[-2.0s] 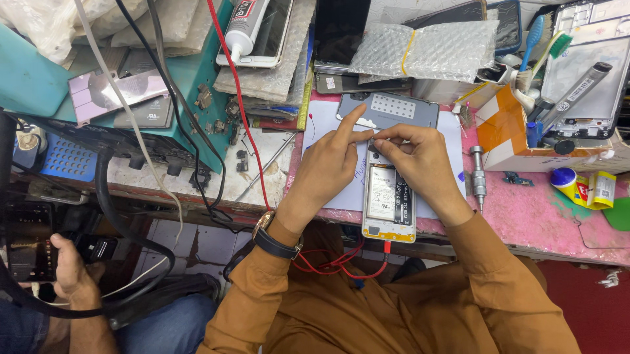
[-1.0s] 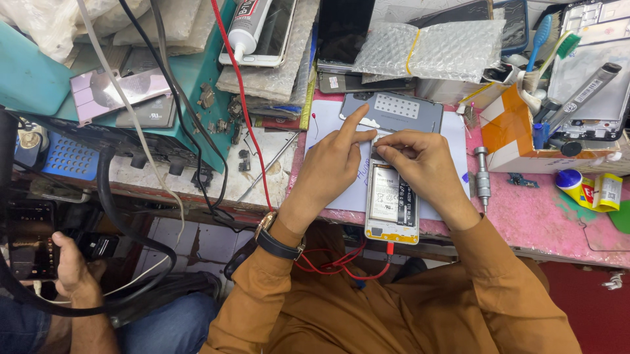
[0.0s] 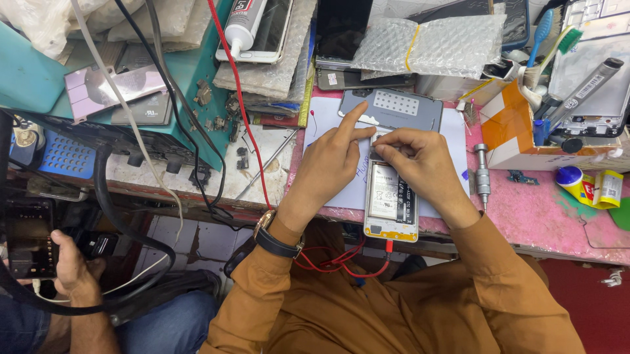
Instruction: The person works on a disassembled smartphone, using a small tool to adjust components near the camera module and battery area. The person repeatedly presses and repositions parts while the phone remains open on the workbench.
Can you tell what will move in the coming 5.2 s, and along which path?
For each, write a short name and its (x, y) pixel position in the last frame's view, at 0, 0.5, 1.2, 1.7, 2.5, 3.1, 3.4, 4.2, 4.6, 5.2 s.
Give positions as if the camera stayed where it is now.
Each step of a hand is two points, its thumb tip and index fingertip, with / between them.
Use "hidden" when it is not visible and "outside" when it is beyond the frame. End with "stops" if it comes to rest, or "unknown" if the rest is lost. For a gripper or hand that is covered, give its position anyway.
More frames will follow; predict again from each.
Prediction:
small black scraping tool: (393, 147) (393, 139) (391, 138) (392, 140) (392, 139) (390, 137) (393, 139) (391, 146) (393, 144) (412, 124)
left hand: (354, 143)/(364, 99) (354, 143)/(363, 100) (353, 142)/(360, 100) (353, 142)/(360, 99) (353, 143)/(360, 100) (353, 142)/(359, 101) (353, 142)/(361, 100) (354, 143)/(362, 101) (353, 143)/(361, 102) (355, 155)/(367, 155)
right hand: (380, 148)/(377, 143) (381, 138)/(380, 131) (381, 140)/(380, 136) (380, 142)/(378, 138) (383, 142)/(380, 138) (379, 139)/(377, 133) (379, 140)/(377, 135) (378, 147)/(378, 140) (379, 146)/(379, 141) (419, 118)/(409, 116)

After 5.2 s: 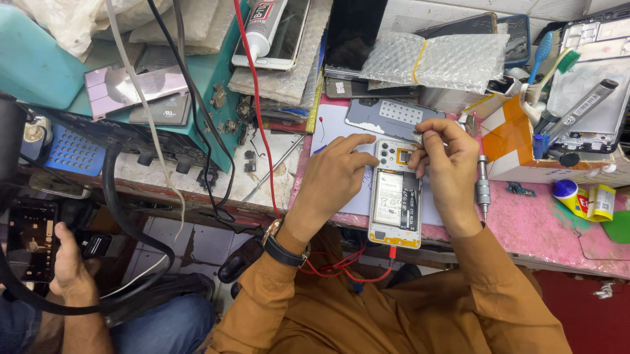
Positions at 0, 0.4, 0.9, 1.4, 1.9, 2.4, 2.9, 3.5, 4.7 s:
small black scraping tool: (418, 135) (420, 136) (389, 157) (392, 158) (388, 164) (389, 160) (392, 161) (391, 159) (391, 164)
left hand: (362, 164)/(374, 163) (358, 159)/(367, 161) (358, 155)/(377, 134) stops
right hand: (425, 129)/(415, 127) (423, 132)/(414, 127) (392, 163)/(387, 151) (382, 162)/(384, 153) (383, 170)/(380, 162) (385, 163)/(383, 157) (384, 166)/(382, 159) (386, 163)/(383, 157) (383, 167)/(382, 161)

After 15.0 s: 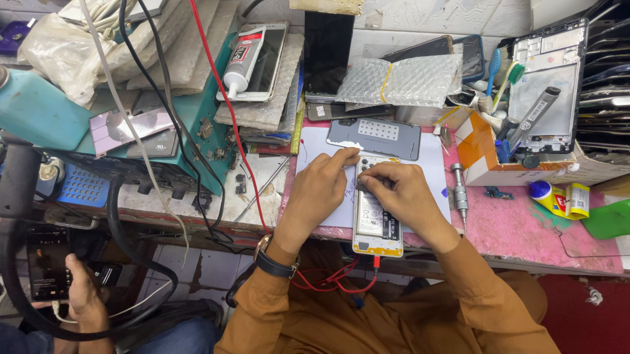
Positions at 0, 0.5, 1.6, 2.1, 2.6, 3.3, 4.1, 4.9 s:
small black scraping tool: (381, 179) (379, 187) (375, 189) (376, 190) (374, 193) (374, 192) (374, 198) (373, 197)
right hand: (366, 181)/(363, 175) (361, 189)/(359, 183) (359, 188)/(356, 182) (359, 189)/(356, 183) (357, 192)/(355, 186) (358, 190)/(357, 184) (357, 198)/(354, 192) (356, 198)/(356, 192)

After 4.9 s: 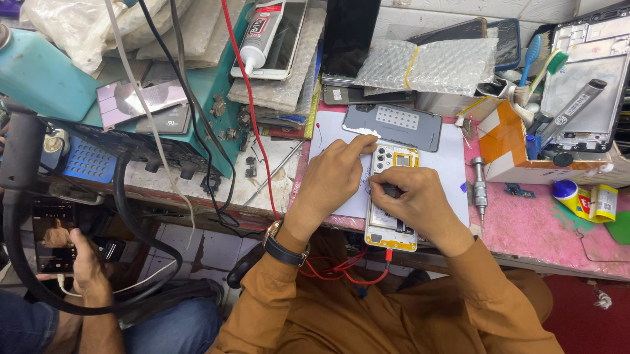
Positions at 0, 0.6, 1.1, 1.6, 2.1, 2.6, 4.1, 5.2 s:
small black scraping tool: (392, 190) (391, 194) (396, 178) (377, 170) (394, 155) (393, 156) (384, 168) (393, 176)
left hand: (355, 160)/(371, 139) (356, 158)/(372, 138) (354, 159)/(371, 140) (378, 185)/(374, 165) (368, 193)/(364, 185) (374, 189)/(370, 187) (347, 199)/(358, 196) (343, 191)/(367, 154)
right hand: (373, 189)/(373, 183) (373, 193)/(371, 186) (384, 181)/(377, 175) (386, 178)/(380, 157) (403, 161)/(399, 148) (401, 163)/(398, 148) (388, 174)/(386, 165) (382, 177)/(380, 170)

